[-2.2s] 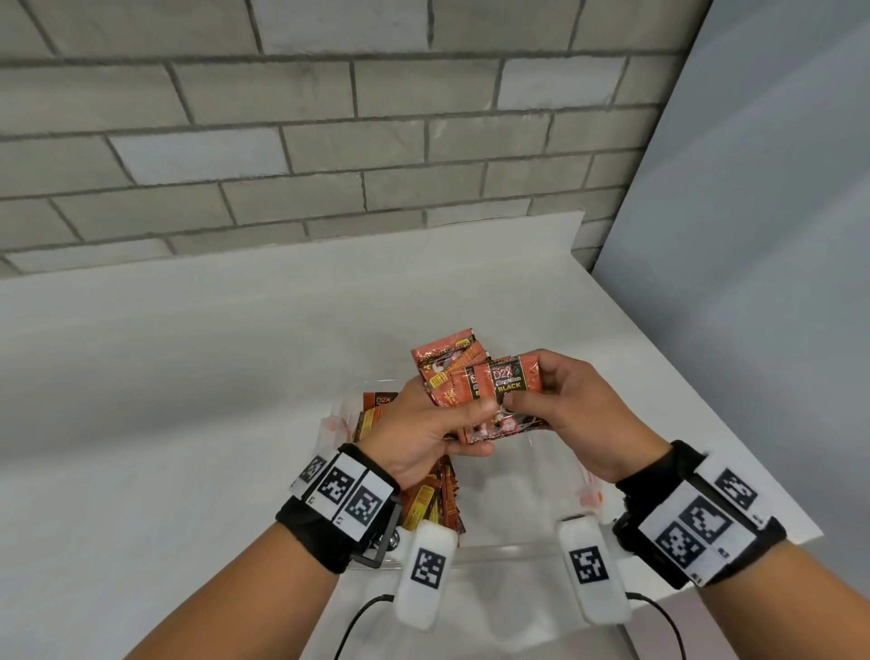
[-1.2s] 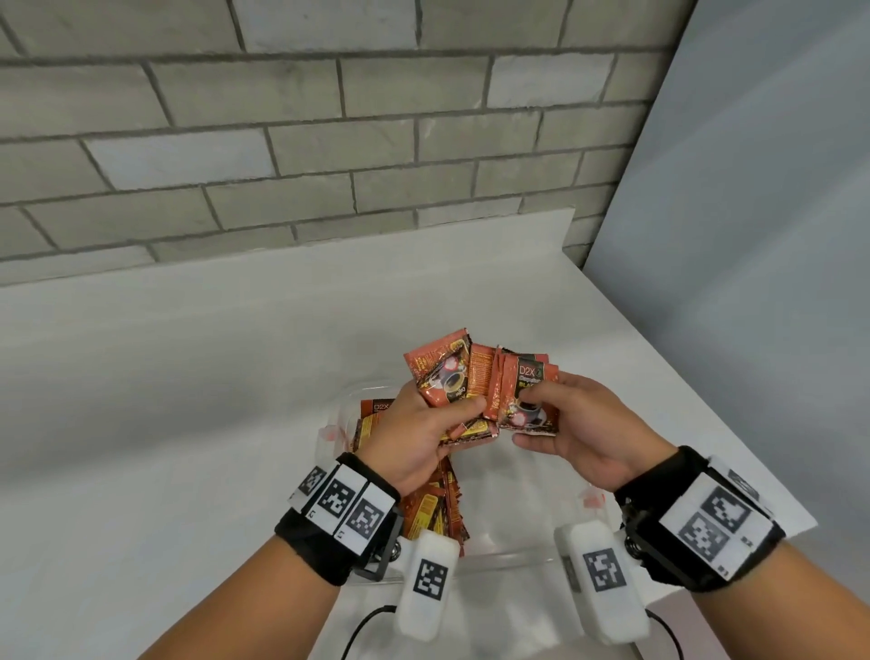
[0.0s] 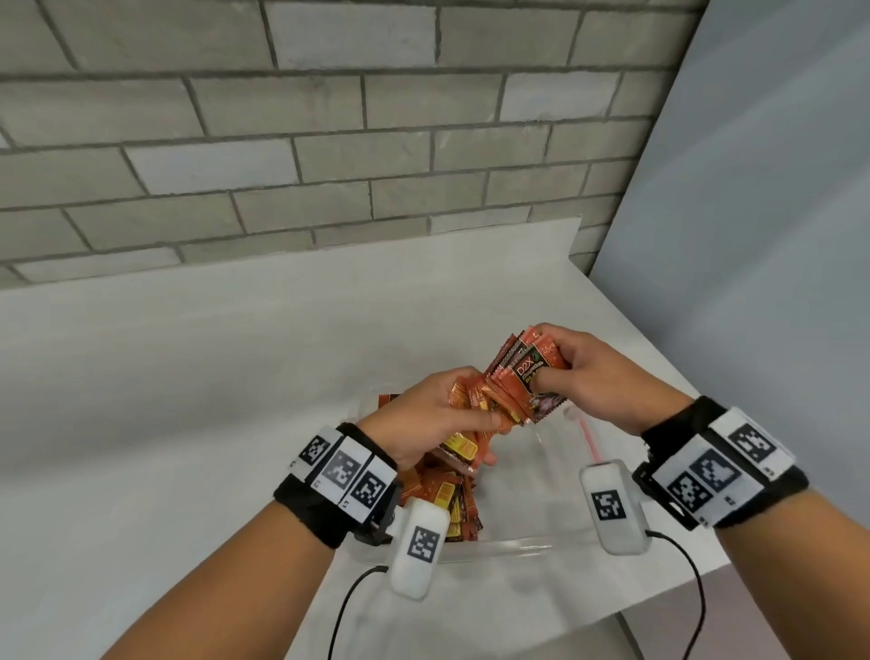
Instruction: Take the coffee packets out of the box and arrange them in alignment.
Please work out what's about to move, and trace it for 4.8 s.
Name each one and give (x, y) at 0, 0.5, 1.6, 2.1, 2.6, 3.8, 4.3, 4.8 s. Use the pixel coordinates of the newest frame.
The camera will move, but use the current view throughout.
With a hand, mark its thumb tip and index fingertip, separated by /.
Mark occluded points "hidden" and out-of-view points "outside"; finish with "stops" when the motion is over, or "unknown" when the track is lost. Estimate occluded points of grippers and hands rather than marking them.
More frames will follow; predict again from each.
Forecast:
stack of orange coffee packets: (503, 392) (487, 382) (485, 394) (474, 377) (476, 378) (355, 342) (354, 352) (373, 357)
orange coffee packet: hidden hidden hidden hidden hidden (508, 375) (505, 409) (502, 414)
left hand: (504, 417)/(505, 397) (511, 368)/(511, 350) (506, 378)/(518, 377) (487, 361)/(505, 362) (489, 378)/(503, 362) (373, 329)/(384, 301) (368, 333)/(380, 315) (388, 338)/(399, 319)
right hand: (529, 381)/(507, 361) (487, 388)/(470, 363) (464, 444)/(472, 341) (458, 423)/(461, 341) (451, 426)/(459, 335) (528, 362)/(528, 362) (527, 388)/(523, 395) (525, 391)/(521, 393)

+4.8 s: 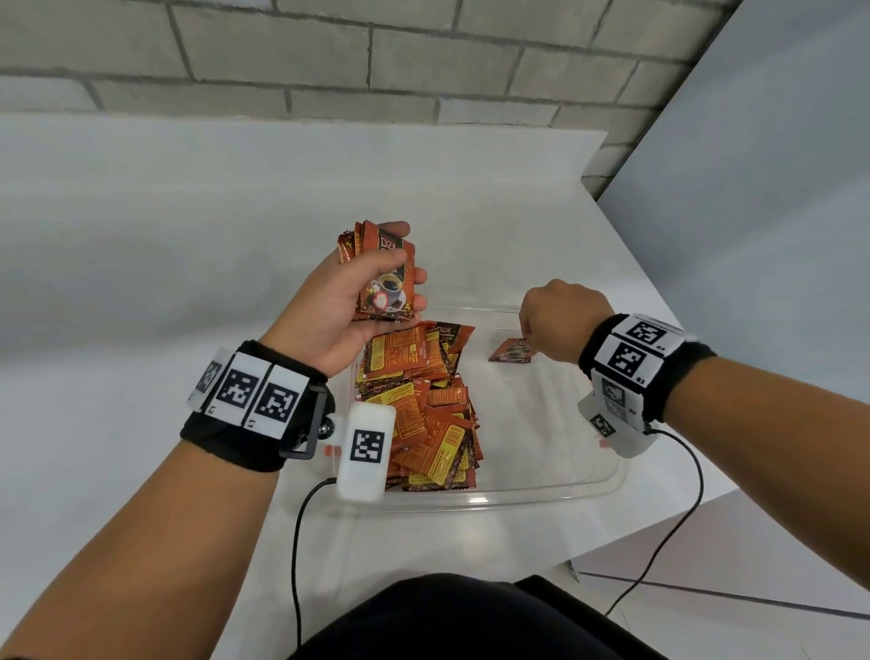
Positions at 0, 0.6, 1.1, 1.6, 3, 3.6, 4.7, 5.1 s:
stack of orange coffee packets: (381, 274) (380, 274) (466, 313) (475, 314) (432, 296) (434, 298) (460, 314) (442, 294)
orange coffee packet: (513, 351) (514, 349) (540, 345) (540, 345) hidden hidden hidden hidden
orange coffee packet: hidden hidden hidden (516, 320) (515, 348) (515, 349) (537, 349) (537, 349)
left hand: (404, 251)/(416, 229) (398, 254)/(412, 249) (494, 310)/(496, 274) (503, 338)/(514, 291) (471, 290)/(465, 280) (469, 293)/(466, 281) (497, 278)/(494, 291) (483, 297)/(483, 271)
right hand: (539, 328)/(533, 330) (539, 322)/(552, 324) (493, 303)/(497, 282) (523, 304)/(525, 292) (541, 332)/(538, 330) (544, 330)/(545, 327) (526, 316)/(543, 313) (510, 313)/(519, 290)

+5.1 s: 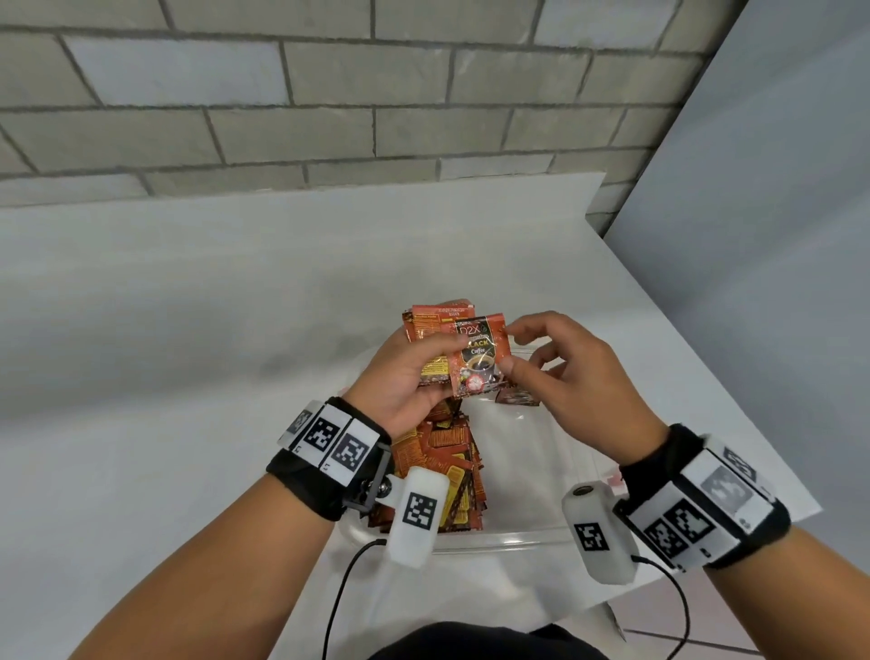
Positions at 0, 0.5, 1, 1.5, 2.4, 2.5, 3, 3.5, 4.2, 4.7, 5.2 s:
stack of orange coffee packets: (435, 340) (439, 325) (410, 312) (412, 317) (424, 326) (439, 333) (461, 350) (456, 331) (432, 315) (412, 320) (414, 321)
orange coffee packet: (478, 355) (502, 362) (520, 389) (517, 389) (523, 392) (523, 392) (523, 392) (523, 392) (523, 392) hidden hidden
orange coffee packet: hidden hidden hidden hidden hidden hidden (507, 337) (498, 345) (524, 350) (523, 392) (520, 392)
left hand: (472, 342)/(474, 317) (473, 318)/(474, 306) (439, 297)/(442, 291) (438, 301)/(445, 297) (440, 314)/(451, 312) (458, 326)/(468, 316) (491, 312)/(509, 329) (493, 329)/(499, 312) (469, 313)/(465, 302) (445, 310)/(445, 305) (446, 309)/(446, 304)
right hand: (498, 356)/(504, 334) (524, 352)/(518, 347) (542, 378)/(531, 384) (543, 378)/(533, 383) (536, 346)/(552, 349) (529, 328)/(540, 334) (526, 336)/(541, 325) (517, 357)/(530, 328) (554, 344)/(553, 339) (547, 382)/(539, 385) (550, 378)/(550, 383)

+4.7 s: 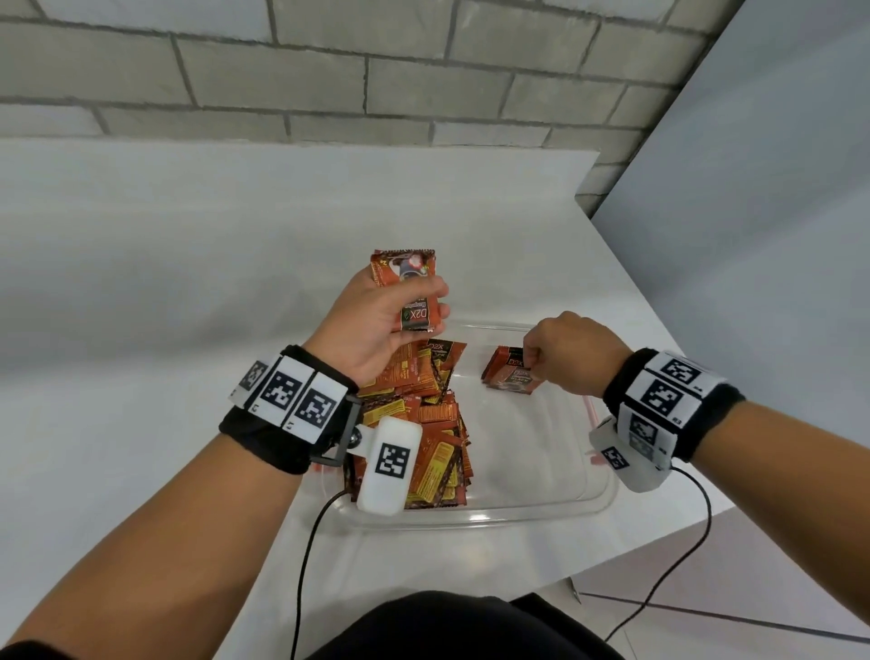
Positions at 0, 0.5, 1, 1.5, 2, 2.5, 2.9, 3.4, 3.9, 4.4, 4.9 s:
stack of orange coffee packets: (406, 290) (408, 292) (409, 294) (414, 300) (455, 328) (466, 334) (457, 324) (436, 323) stops
orange coffee packet: hidden hidden hidden hidden (490, 330) (528, 329) (521, 315) (534, 336) (512, 371) stops
left hand: (442, 282)/(442, 276) (443, 280)/(443, 276) (443, 283)/(442, 278) (445, 286)/(446, 280) (494, 331)/(498, 314) (503, 321)/(511, 323) (495, 332)/(504, 309) (465, 303)/(467, 303) stops
right hand: (536, 361)/(527, 364) (539, 357)/(538, 362) (535, 349)/(534, 354) (535, 352)/(538, 349) (501, 306)/(500, 287) (524, 323)/(505, 290) (534, 310)/(531, 303) (554, 332)/(551, 323) (533, 368)/(524, 374) (530, 361)/(520, 369) (534, 358)/(523, 367)

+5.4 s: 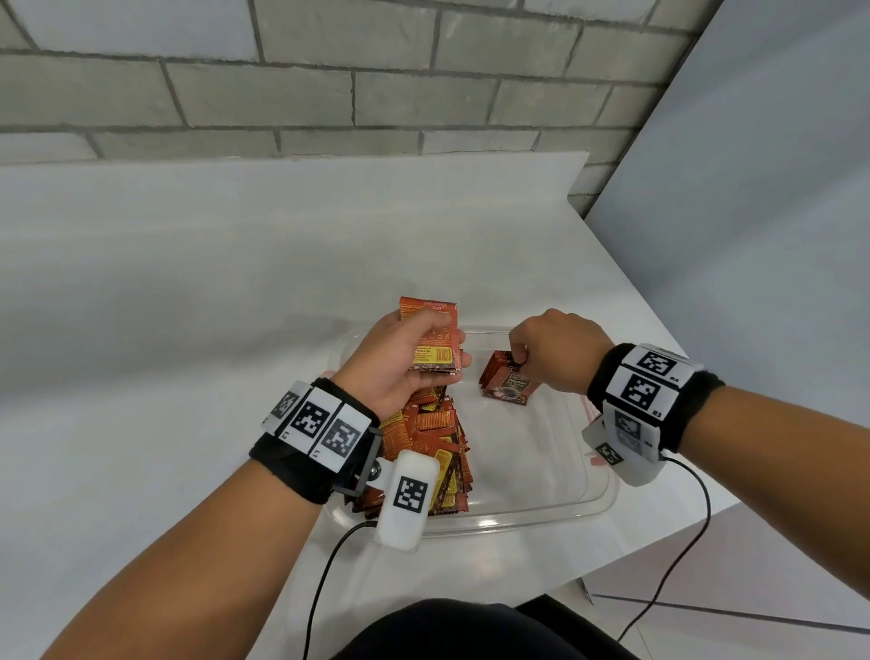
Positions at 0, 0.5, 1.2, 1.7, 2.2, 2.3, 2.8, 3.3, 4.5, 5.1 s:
stack of orange coffee packets: (430, 335) (468, 348) (441, 312) (447, 314) (450, 319) (442, 319) (422, 312) (414, 312) hidden hidden
orange coffee packet: (508, 378) (528, 383) (528, 383) (528, 383) (528, 383) (528, 383) hidden hidden hidden hidden
orange coffee packet: hidden (494, 357) (486, 322) (503, 320) (507, 319) (509, 320) (512, 382) (506, 382) (519, 390) (519, 390)
orange coffee packet: hidden hidden hidden hidden hidden hidden hidden hidden (480, 342) (498, 343)
left hand: (451, 316)/(458, 318) (503, 346)/(504, 332) (471, 319)/(475, 294) (478, 320)/(484, 303) (486, 327)/(483, 305) (475, 317)/(472, 300) (446, 296)/(450, 291) (435, 295)/(441, 292) (485, 335)/(495, 321) (489, 338)/(491, 278)
right hand: (532, 359)/(521, 362) (502, 347)/(504, 326) (504, 353)/(510, 319) (518, 319)/(514, 300) (525, 317)/(535, 313) (529, 318)/(538, 313) (525, 376)/(517, 374) (530, 359)/(526, 367) (510, 309)/(504, 308) (524, 354)/(527, 332)

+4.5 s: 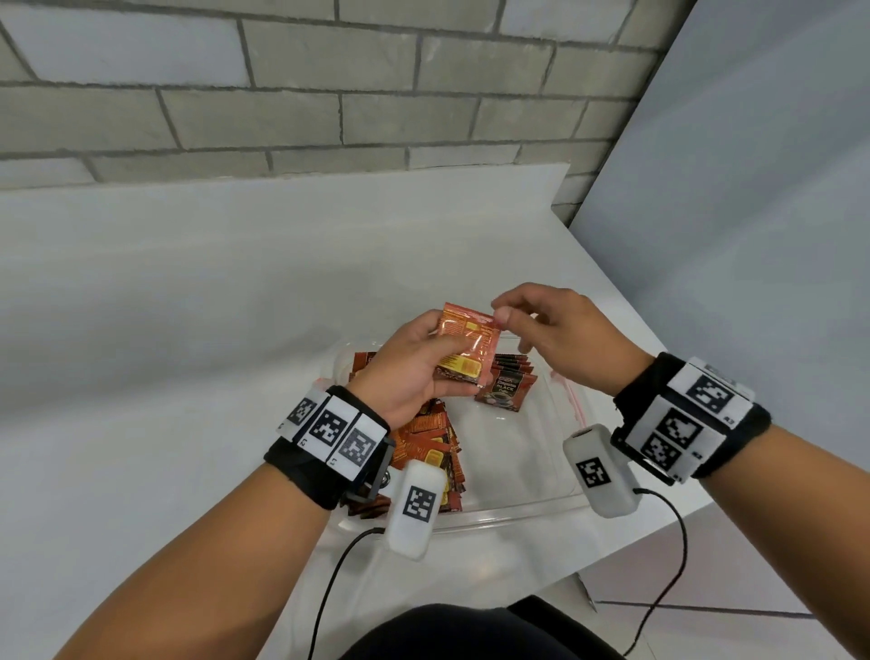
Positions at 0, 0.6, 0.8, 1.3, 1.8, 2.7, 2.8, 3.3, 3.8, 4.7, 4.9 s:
orange coffee packet: (466, 344) (484, 345) (500, 346) (535, 338) (510, 385) (504, 386) (502, 386) (503, 382) (502, 381) (498, 407) hidden
left hand: (471, 337)/(480, 324) (475, 340)/(475, 283) (497, 344)/(494, 283) (506, 332)/(504, 341) (497, 349)/(501, 364) (493, 358)/(498, 368) (493, 359)/(498, 368) (499, 362)/(503, 368) (498, 362)/(504, 370) (327, 331)/(335, 327) (341, 366)/(344, 343)
right hand: (494, 311)/(488, 311) (509, 354)/(511, 333) (513, 358)/(516, 344) (559, 333)/(555, 329) (529, 377)/(536, 376) (514, 422)/(532, 425) (510, 418)/(529, 421) (502, 419)/(518, 418) (504, 423)/(522, 422) (421, 375)/(440, 385) (402, 363)/(422, 376)

